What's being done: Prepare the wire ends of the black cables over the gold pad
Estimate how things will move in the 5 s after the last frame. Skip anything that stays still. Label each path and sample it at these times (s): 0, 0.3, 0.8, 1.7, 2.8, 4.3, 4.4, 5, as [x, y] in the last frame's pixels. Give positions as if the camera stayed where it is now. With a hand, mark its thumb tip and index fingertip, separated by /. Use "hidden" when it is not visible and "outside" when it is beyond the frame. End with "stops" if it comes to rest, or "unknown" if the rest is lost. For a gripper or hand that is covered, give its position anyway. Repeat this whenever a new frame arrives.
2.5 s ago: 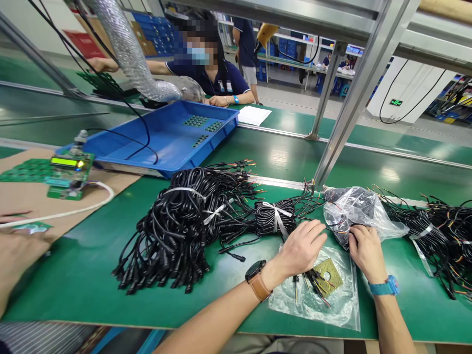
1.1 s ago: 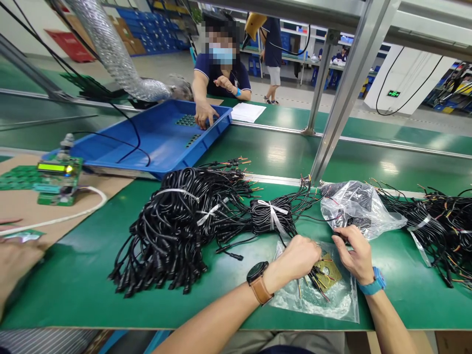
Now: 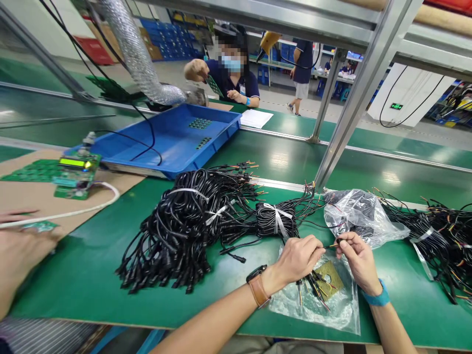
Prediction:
black cable with stripped wire ends: [327, 247] [326, 244] [326, 245] [321, 249] [321, 249] [319, 252] stops
small black grommet: [338, 241] [338, 240] [337, 241] [324, 250] [324, 249] hidden hidden hidden
left hand: [323, 249]/[319, 252] [323, 247]/[319, 250] [322, 248]/[318, 251] [318, 249]/[318, 252] [318, 248]/[318, 252] [310, 251]/[313, 260] [313, 250]/[313, 259] [309, 252]/[310, 261]
right hand: [341, 242]/[339, 239] [341, 242]/[339, 239] [341, 242]/[338, 239] [327, 254]/[325, 251] [326, 254]/[325, 254] [321, 257]/[320, 258] stops

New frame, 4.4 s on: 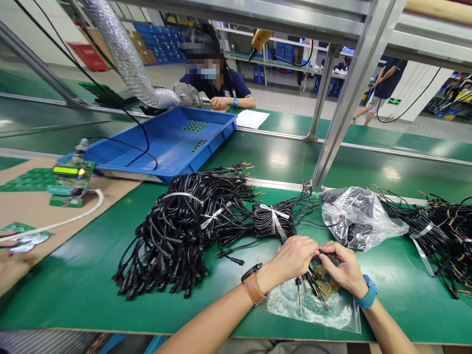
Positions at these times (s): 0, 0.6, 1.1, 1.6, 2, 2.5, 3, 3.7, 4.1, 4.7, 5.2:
black cable with stripped wire ends: hidden hidden hidden hidden hidden [319, 265] [319, 265] [319, 256] [325, 242] stops
small black grommet: hidden hidden hidden hidden hidden hidden [353, 227] [334, 236] [339, 235] [335, 238] [334, 237]
left hand: [312, 249]/[312, 258] [308, 252]/[309, 260] [311, 250]/[313, 257] [318, 247]/[322, 244] [325, 236]/[326, 237] [318, 258]/[315, 265] [315, 260]/[312, 266] [313, 261]/[310, 266] [319, 245]/[320, 246] [317, 242]/[318, 244] [318, 247]/[317, 249]
right hand: [322, 255]/[320, 256] [319, 256]/[318, 258] [329, 254]/[326, 245] [346, 230]/[344, 228] [346, 231]/[344, 234] [347, 234]/[345, 236] [355, 232]/[355, 228] [335, 240]/[333, 237] [341, 238]/[340, 230] [337, 242]/[333, 235] [335, 242]/[332, 236]

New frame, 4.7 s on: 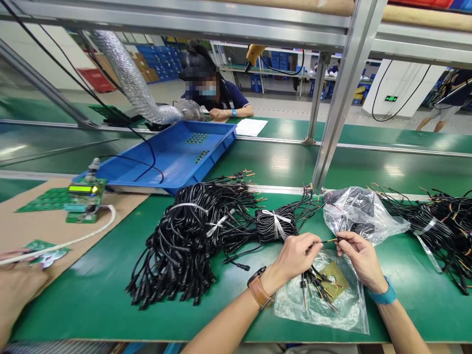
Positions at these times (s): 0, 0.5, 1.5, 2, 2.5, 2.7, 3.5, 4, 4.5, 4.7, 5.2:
black cable with stripped wire ends: [326, 242] [326, 243] [325, 248] [322, 251] [323, 252] [323, 251] [322, 251] [322, 250] [321, 250] [321, 250] hidden
small black grommet: [337, 239] [336, 237] [329, 249] [324, 251] hidden hidden hidden hidden hidden hidden hidden
left hand: [320, 244]/[321, 245] [321, 248]/[321, 250] [321, 249]/[321, 252] [317, 247]/[320, 254] [319, 250]/[320, 256] [319, 250]/[319, 257] [319, 250]/[319, 256] [318, 250]/[319, 256] [317, 250]/[319, 256] [318, 249]/[319, 255] [318, 254]/[315, 259]
right hand: [340, 242]/[336, 236] [337, 243]/[335, 237] [331, 252]/[328, 248] [326, 255]/[324, 253] [326, 253]/[323, 253] [327, 253]/[324, 253] [326, 254]/[325, 253] [324, 256]/[321, 253] [322, 257]/[320, 254] [323, 255]/[321, 252] [353, 234]/[350, 232]

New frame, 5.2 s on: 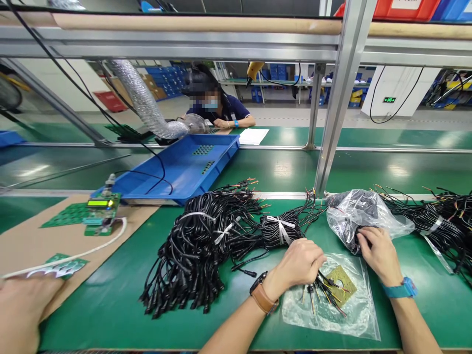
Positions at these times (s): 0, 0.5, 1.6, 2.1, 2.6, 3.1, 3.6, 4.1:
black cable with stripped wire ends: hidden hidden [333, 264] [333, 269] [333, 264] [333, 265] [338, 254] [334, 244]
left hand: [324, 257]/[321, 263] [316, 231]/[317, 228] [329, 269]/[334, 264] [332, 270]/[330, 274] [328, 268]/[329, 274] [327, 265]/[328, 271] [332, 257]/[335, 257] [328, 248]/[331, 250]
right hand: [358, 236]/[355, 234] [356, 235]/[353, 233] [358, 235]/[353, 232] [349, 247]/[343, 248] [346, 251]/[344, 263] [348, 247]/[345, 257] [353, 241]/[350, 242] [347, 245]/[342, 240]

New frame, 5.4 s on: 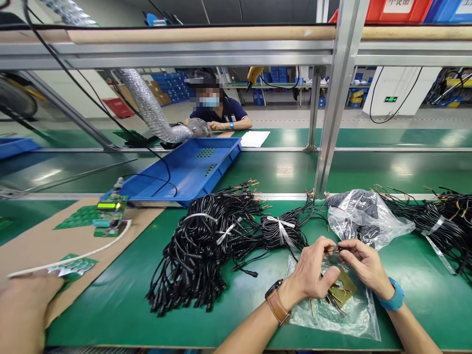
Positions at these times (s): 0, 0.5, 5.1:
left hand: [339, 266]/[336, 252] [333, 253]/[334, 260] unknown

